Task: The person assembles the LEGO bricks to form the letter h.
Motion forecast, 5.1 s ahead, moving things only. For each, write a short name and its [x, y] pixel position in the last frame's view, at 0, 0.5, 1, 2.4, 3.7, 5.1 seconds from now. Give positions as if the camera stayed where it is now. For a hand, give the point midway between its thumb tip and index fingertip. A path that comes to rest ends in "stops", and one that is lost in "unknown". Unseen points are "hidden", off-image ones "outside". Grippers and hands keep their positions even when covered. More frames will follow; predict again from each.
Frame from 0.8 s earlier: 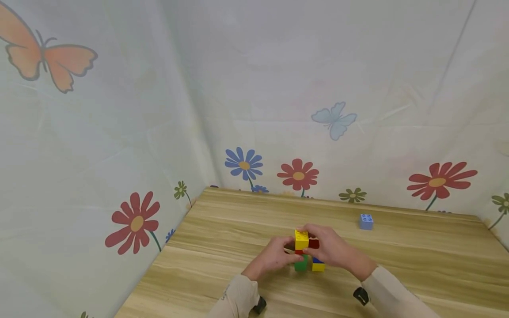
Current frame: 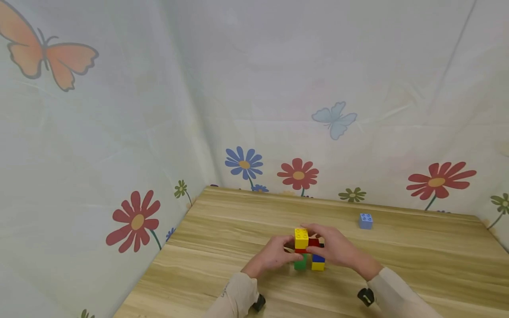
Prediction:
light blue LEGO brick: [365, 221] [365, 221] [365, 221] [365, 222] [365, 225] [337, 226]
right hand: [296, 236] [310, 232] [330, 227] [355, 220] [354, 223] [326, 224]

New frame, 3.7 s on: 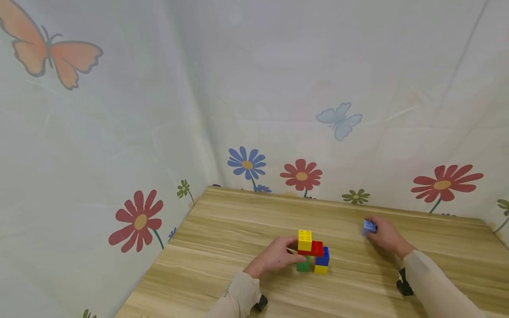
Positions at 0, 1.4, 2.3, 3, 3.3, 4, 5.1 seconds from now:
light blue LEGO brick: [369, 227] [341, 228] [321, 229] [308, 229] stops
right hand: [357, 225] [330, 226] [310, 226] [297, 225] [297, 227] stops

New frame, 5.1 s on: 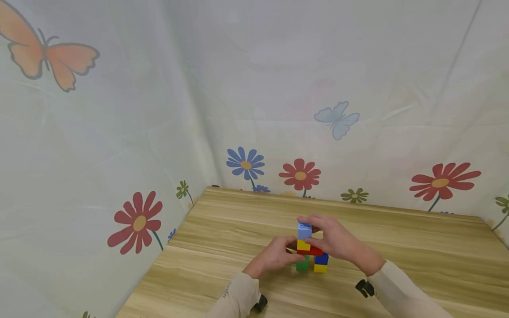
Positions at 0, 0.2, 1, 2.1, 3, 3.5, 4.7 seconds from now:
light blue LEGO brick: [305, 231] [304, 231] [305, 231] [305, 232] [305, 230] [305, 230] [309, 213]
yellow LEGO brick: [303, 245] [303, 245] [303, 245] [303, 245] [303, 245] [303, 245] [308, 228]
right hand: [295, 229] [294, 229] [295, 229] [295, 229] [308, 237] [313, 249] [316, 246]

